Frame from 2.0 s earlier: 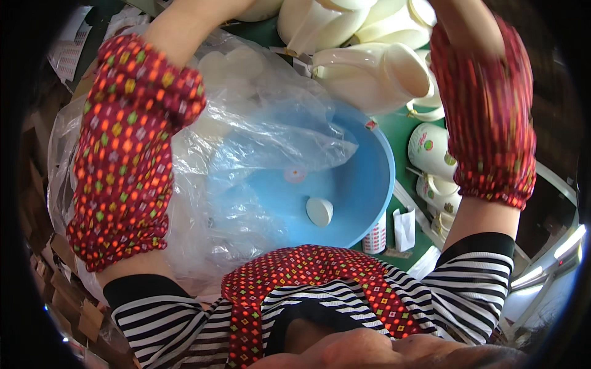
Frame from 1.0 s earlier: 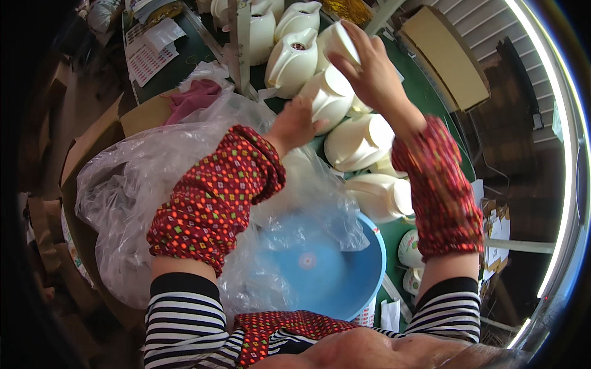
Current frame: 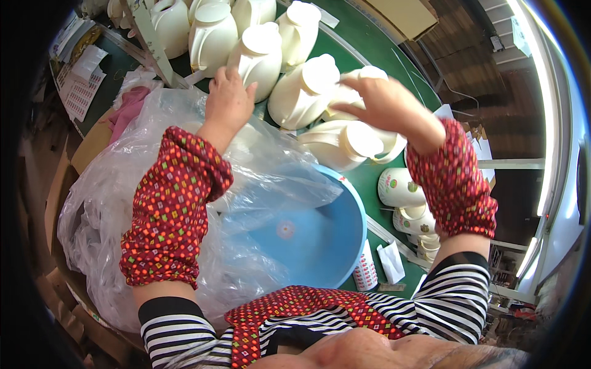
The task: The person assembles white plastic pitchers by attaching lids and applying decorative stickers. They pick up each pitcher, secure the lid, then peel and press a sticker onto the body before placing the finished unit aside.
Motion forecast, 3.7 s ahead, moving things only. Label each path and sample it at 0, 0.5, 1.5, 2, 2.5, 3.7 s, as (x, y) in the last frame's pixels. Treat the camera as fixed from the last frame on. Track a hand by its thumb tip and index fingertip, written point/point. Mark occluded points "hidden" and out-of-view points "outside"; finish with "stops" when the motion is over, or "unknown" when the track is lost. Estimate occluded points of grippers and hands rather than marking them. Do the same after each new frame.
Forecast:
white pitcher lid: (362, 139) (360, 144) (354, 149) (359, 143) (371, 150) (371, 150)
left hand: (254, 87)/(240, 80) (340, 164)/(332, 126) (338, 165)/(336, 128) (340, 163)/(331, 131) (398, 181)/(392, 158) (394, 167)/(385, 161)
right hand: (325, 104)/(335, 81) (362, 158)/(350, 128) (350, 158)/(356, 127) (335, 143)/(348, 127) (399, 124)/(412, 114) (406, 142)/(406, 119)

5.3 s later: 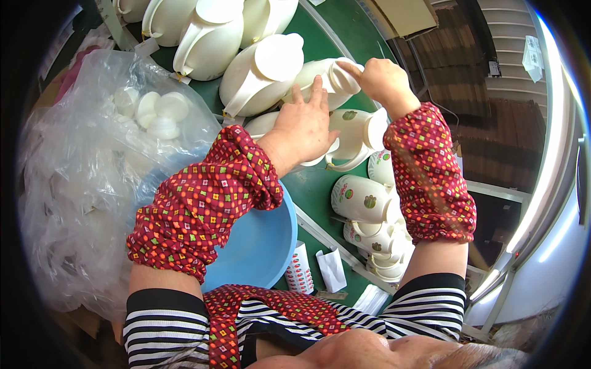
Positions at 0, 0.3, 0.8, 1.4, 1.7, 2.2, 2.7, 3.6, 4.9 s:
white pitcher lid: (278, 57) (278, 57) (278, 57) (279, 56) (286, 64) (285, 64) (287, 65) (301, 78) (301, 78)
white pitcher lid: (219, 7) (219, 7) (219, 7) (219, 7) (219, 7) (219, 7) (219, 7) (219, 7) (234, 17)
left hand: (332, 133)/(320, 91) (332, 133)/(321, 92) (334, 136)/(322, 92) (272, 102)/(253, 77) (269, 105)/(258, 97) (272, 108)/(260, 102) (272, 110)/(258, 104) (248, 71)/(219, 40) (238, 57)/(208, 25)
right hand: (348, 86)/(355, 60) (351, 91)/(356, 59) (330, 85)/(360, 69) (265, 69)/(297, 40) (297, 80)/(273, 49) (284, 79)/(276, 38) (283, 75)/(297, 47) (232, 18)/outside (248, 35)/(213, 15)

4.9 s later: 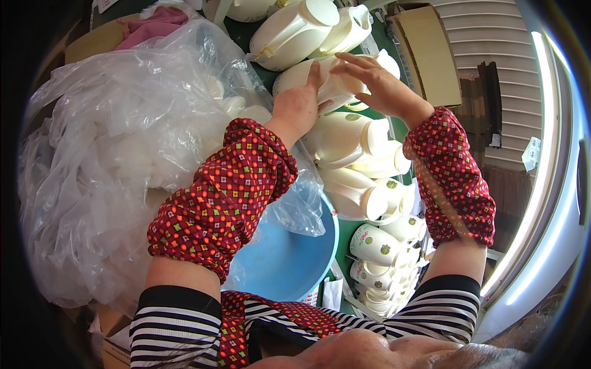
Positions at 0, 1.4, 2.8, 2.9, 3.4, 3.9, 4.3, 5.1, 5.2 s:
large clear plastic bag: (129, 157) (129, 157) (129, 157) (129, 157) (129, 157) (129, 157) (129, 157) (139, 206) (126, 232)
white pitcher lid: (351, 76) (343, 73) (357, 87) stops
white pitcher lid: (388, 65) (388, 65) (386, 72) (387, 75) (385, 74) (386, 71) (383, 75) (395, 86) (395, 86)
left hand: (329, 103)/(312, 62) (329, 106)/(310, 64) (362, 112)/(371, 101) (363, 113)/(372, 104) (361, 115)/(372, 103) (362, 116)/(373, 103) (364, 123)/(366, 116) (110, 138)/(104, 129) (109, 169)/(113, 161)
right hand: (351, 92)/(333, 63) (328, 84)/(350, 61) (379, 73)/(388, 63) (382, 69)/(392, 61) (376, 77)/(387, 66) (374, 78)/(387, 67) (377, 66)/(390, 84) (176, 151)/(177, 116) (193, 168)/(187, 147)

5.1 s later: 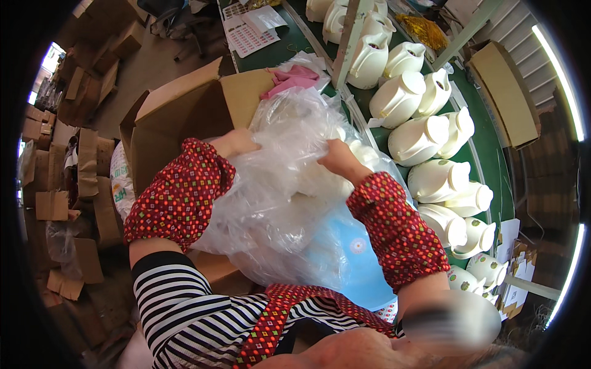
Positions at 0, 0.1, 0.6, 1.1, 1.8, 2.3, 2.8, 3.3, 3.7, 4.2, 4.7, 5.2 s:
large clear plastic bag: (286, 189) (280, 194) (319, 250) (348, 317) (388, 318) (401, 322) (369, 317) (345, 273) (372, 302) outside (356, 343) outside
left hand: (261, 148)/(254, 142) (264, 164)/(264, 162) (258, 149)/(253, 149) (284, 184)/(280, 185) (375, 363)/(388, 362) (404, 51)/(377, 50) (284, 235)/(295, 211) (302, 282)/(315, 151) outside/(402, 209) unknown
right hand: (317, 162)/(318, 141) (331, 171)/(327, 159) (401, 353)/(394, 334) outside/(411, 361) (432, 305)/(430, 301) (467, 320)/(472, 303) (524, 277)/(531, 243) (424, 308)/(423, 298) (355, 271)/(371, 247) (449, 319)/(449, 308) (414, 360)/(456, 323) (446, 352)/(457, 340)

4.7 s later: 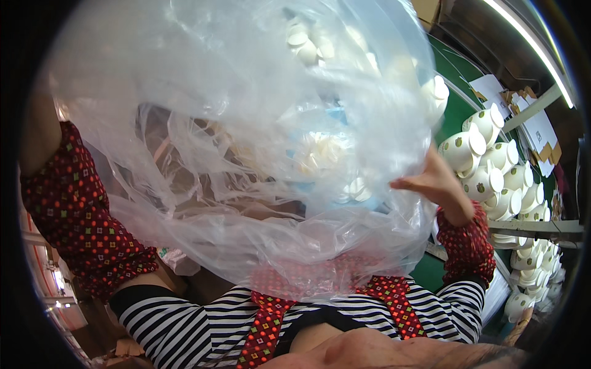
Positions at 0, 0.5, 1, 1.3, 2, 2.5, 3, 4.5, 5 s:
large clear plastic bag: (259, 138) (290, 147) (336, 158) (346, 148) (362, 162) (393, 135) (239, 72) (187, 200) (187, 200)
white pitcher lid: hidden hidden hidden hidden hidden hidden hidden (272, 185) (267, 200)
right hand: (395, 186)/(409, 127) (476, 198)/(480, 180) (474, 208)/(484, 185) (470, 213)/(482, 187) (499, 216)/(519, 183) (502, 148)/(527, 97) (322, 44)/outside (283, 198)/(273, 178) (272, 204)/(265, 194)

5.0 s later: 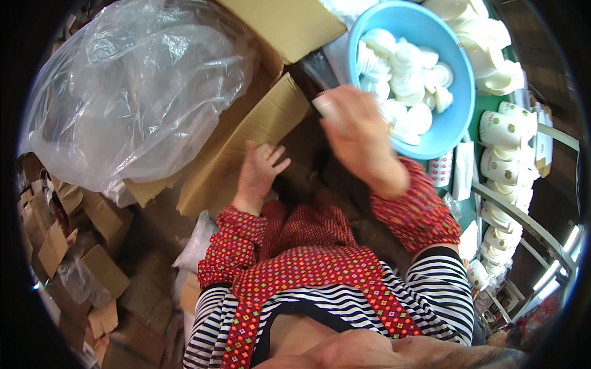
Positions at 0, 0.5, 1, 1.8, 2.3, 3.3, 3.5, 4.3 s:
large clear plastic bag: (139, 97) (139, 97) (139, 97) (139, 97) (121, 162) (93, 305) hidden hidden
large open cardboard box: (217, 106) (184, 117) (203, 114) (222, 108) (191, 123) (116, 299) (90, 314) (70, 323)
white pitcher lid: hidden (255, 129) (254, 140) (356, 226) hidden hidden hidden hidden
left hand: (246, 143)/(268, 144) (170, 147)/(187, 138) (156, 181)/(187, 164) (179, 186)/(226, 178) (206, 220)/(205, 209) (161, 357)/(158, 349) outside (84, 345)/(87, 348)
right hand: (331, 115)/(328, 97) (293, 168)/(292, 155) (261, 153)/(248, 142) (337, 229)/(367, 214) (333, 170)/(345, 136) (88, 269)/(88, 262) (46, 280)/(48, 275) unknown

